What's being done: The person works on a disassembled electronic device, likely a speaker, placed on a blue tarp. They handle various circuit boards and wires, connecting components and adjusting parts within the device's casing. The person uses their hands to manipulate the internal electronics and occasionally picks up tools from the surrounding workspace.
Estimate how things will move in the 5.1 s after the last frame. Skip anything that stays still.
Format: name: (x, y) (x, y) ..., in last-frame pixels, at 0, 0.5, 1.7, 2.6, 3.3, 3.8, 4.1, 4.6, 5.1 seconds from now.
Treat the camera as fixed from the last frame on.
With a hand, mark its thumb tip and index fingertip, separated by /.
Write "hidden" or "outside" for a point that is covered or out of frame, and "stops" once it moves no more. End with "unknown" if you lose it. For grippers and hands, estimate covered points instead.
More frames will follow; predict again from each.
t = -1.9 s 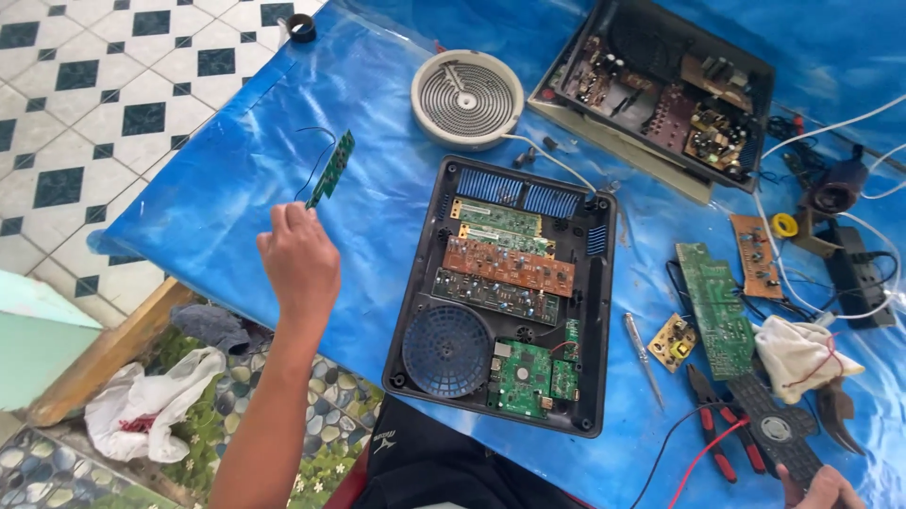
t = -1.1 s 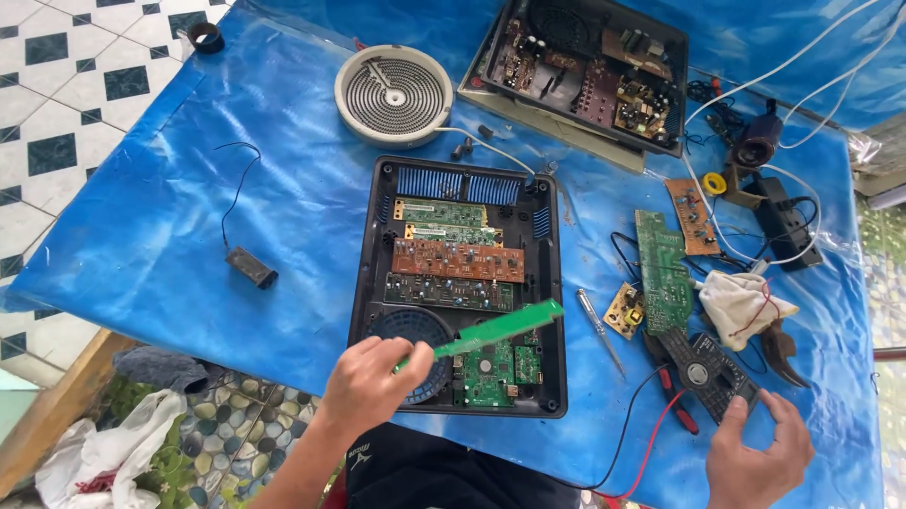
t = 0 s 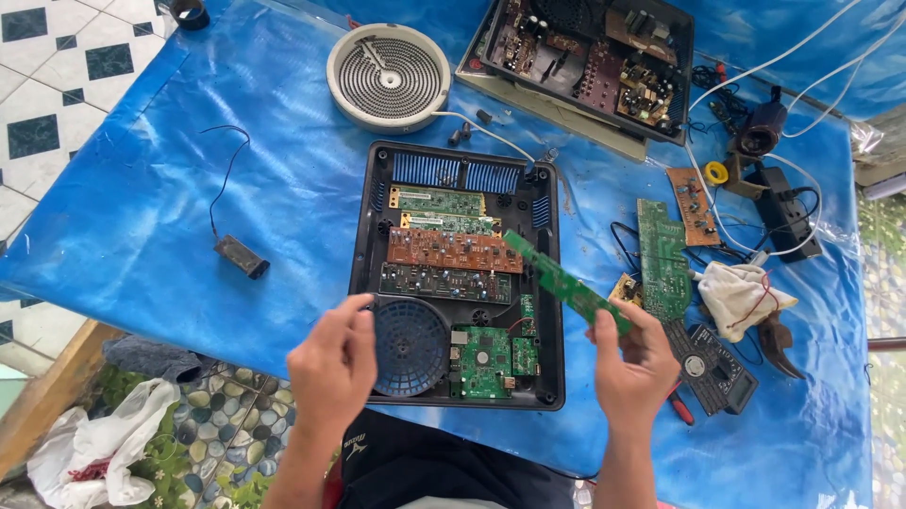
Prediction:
long narrow green circuit board: (566, 287) (546, 239) (538, 241) (535, 236) (540, 240) (554, 235) (580, 237) (642, 253) (655, 247)
left hand: (366, 320)/(372, 301) (348, 312)/(350, 304) (349, 303)/(358, 312) (348, 302)/(359, 312) (347, 302)/(359, 311) (347, 302)/(360, 309) (348, 303)/(361, 312) (348, 305)/(356, 327) (335, 300)/(338, 316)
right hand: (602, 318)/(611, 302) (552, 279)/(553, 273) (550, 270)/(548, 258) (538, 275)/(540, 268) (539, 272)/(542, 265) (551, 266)/(554, 256) (611, 252)/(610, 244) (687, 263)/(690, 258) (658, 266)/(667, 247)

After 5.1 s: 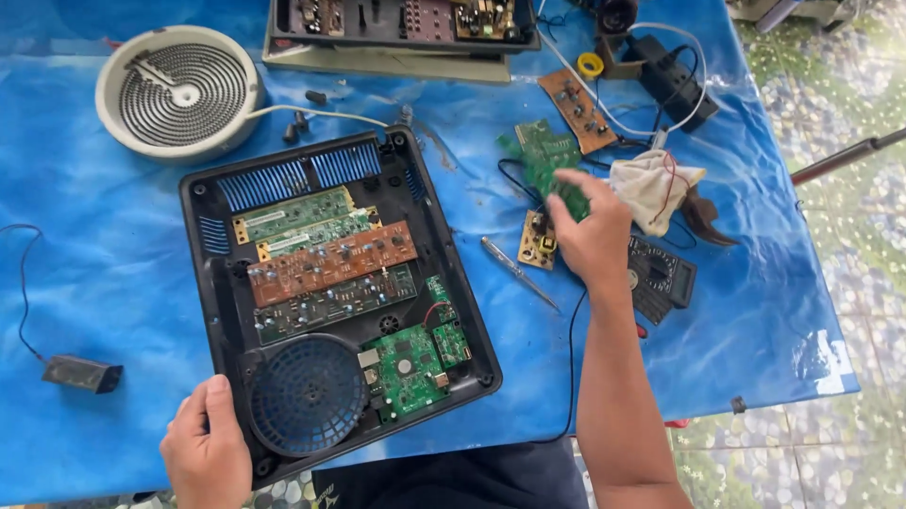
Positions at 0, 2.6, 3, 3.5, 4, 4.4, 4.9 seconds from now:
left hand: (215, 381)/(235, 391) (454, 499)/outside (530, 492)/(532, 493) (524, 465)/(525, 471) (521, 470)/(516, 481) (502, 470)/(497, 484) (495, 476)/(496, 484)
right hand: (551, 197)/(553, 173) (585, 365)/(589, 347) (597, 351)/(594, 343) (647, 306)/(642, 295) (471, 376)/(470, 358) (469, 327)/(460, 320) (534, 232)/(530, 205)

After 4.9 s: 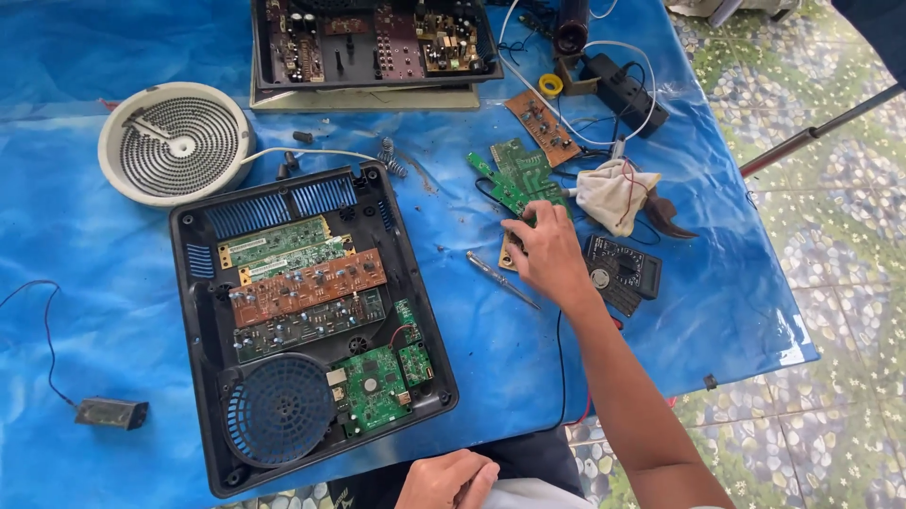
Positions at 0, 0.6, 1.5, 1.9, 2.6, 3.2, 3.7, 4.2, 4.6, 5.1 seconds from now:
short thin black wire: hidden hidden (501, 433) (568, 380) hidden hidden (438, 455) (443, 452) (436, 434) (426, 416)
left hand: (495, 465)/(497, 473) (490, 466)/(495, 470) (490, 468)/(478, 484) (478, 470)/(478, 484) (457, 456)/(451, 472) (407, 461)/(426, 463) (420, 448)/(421, 475) (437, 448)/(445, 482) (430, 444)/(438, 476) (412, 438)/(418, 472)
right hand: (512, 244)/(506, 220) (506, 207)/(507, 208) (521, 392)/(509, 399) (601, 346)/(594, 348) (470, 465)/(457, 437) (468, 444)/(469, 446) (451, 460)/(451, 459) (452, 460)/(446, 451) (450, 435)/(444, 430) (457, 415)/(441, 401)

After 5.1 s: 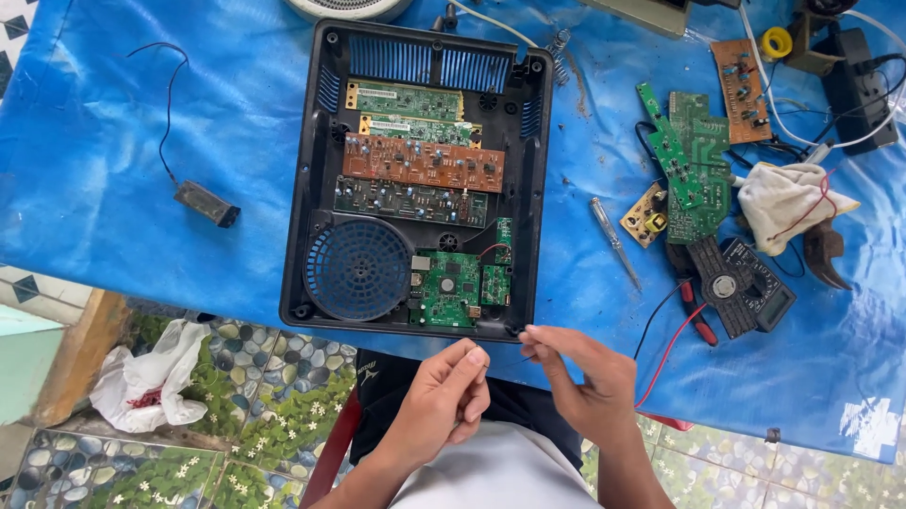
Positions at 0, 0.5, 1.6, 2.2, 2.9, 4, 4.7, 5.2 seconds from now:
short thin black wire: (507, 338) (493, 341) (478, 280) (486, 269) (481, 274) stops
left hand: (483, 351)/(478, 385) (460, 361)/(458, 366) (449, 304)/(459, 293) (455, 300)/(463, 296) (458, 300)/(464, 295) (462, 294)/(462, 289) (457, 286)/(454, 277) (464, 283)/(460, 274)
right hand: (541, 352)/(532, 332) (535, 352)/(525, 336) (506, 279)/(495, 271) (511, 271)/(501, 261) (508, 274)/(497, 267) (505, 279)/(499, 282) stops

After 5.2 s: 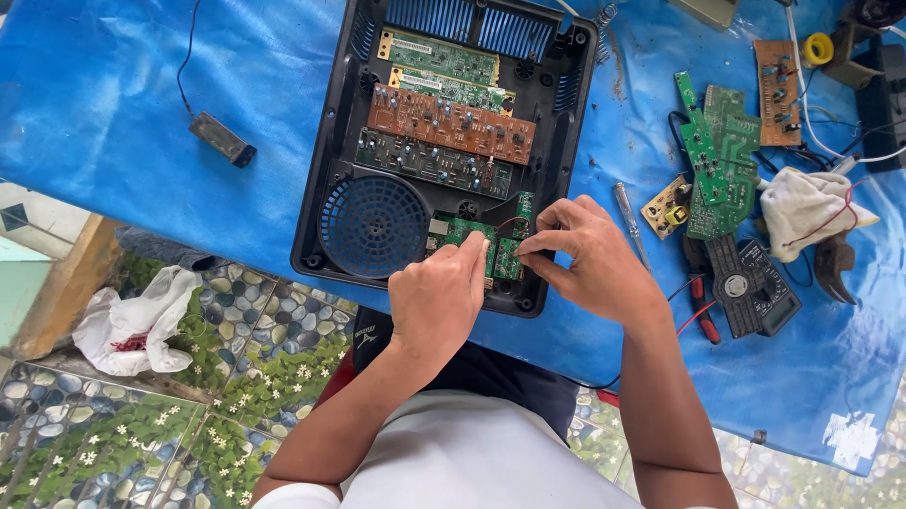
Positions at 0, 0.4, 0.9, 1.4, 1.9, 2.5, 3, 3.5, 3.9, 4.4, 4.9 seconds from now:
short thin black wire: (503, 246) (499, 246) (509, 244) (572, 242) (560, 277) (545, 317) hidden hidden hidden (534, 439) (498, 455)
left hand: (485, 247)/(481, 239) (481, 251)/(478, 243) (476, 261)/(485, 256) (455, 287)/(480, 285) (503, 317)/(516, 321) (505, 333)/(511, 319) unknown
right hand: (524, 255)/(517, 254) (522, 254)/(515, 257) (535, 247)/(524, 236) (590, 247)/(586, 242) (483, 347)/(494, 345) (499, 340)/(491, 335) (504, 344)/(503, 323) (511, 367)/(493, 354) (546, 403)/(537, 403) (574, 430)/(569, 427) (507, 462)/(501, 453)

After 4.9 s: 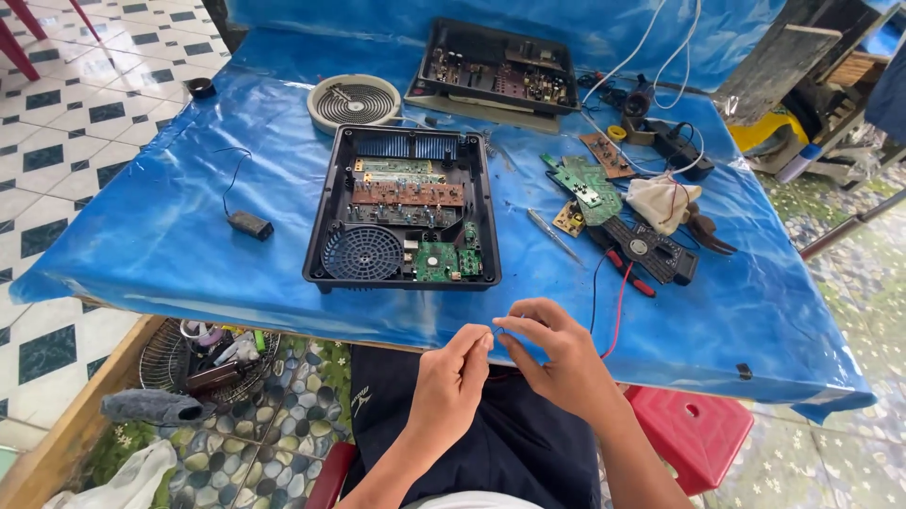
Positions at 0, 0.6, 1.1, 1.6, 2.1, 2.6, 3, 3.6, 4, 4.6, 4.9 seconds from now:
short thin black wire: (493, 327) (469, 233) (463, 238) (458, 232) (456, 230) (456, 227) (458, 228) (456, 229) (457, 227) (455, 230) (458, 235)
left hand: (486, 341)/(494, 353) (457, 229)/(462, 239) (447, 233)/(456, 233) (440, 231)/(449, 243) (440, 234)/(450, 238) (445, 234)/(446, 237) stops
right hand: (504, 338)/(493, 317) (479, 239)/(476, 235) (477, 240)/(470, 236) (477, 236)/(467, 231) (477, 237)/(463, 232) (476, 243)/(465, 228) (478, 246)/(465, 227) (478, 246)/(467, 229) (477, 242)/(466, 226) (476, 247)/(464, 228) (473, 246)/(468, 239)

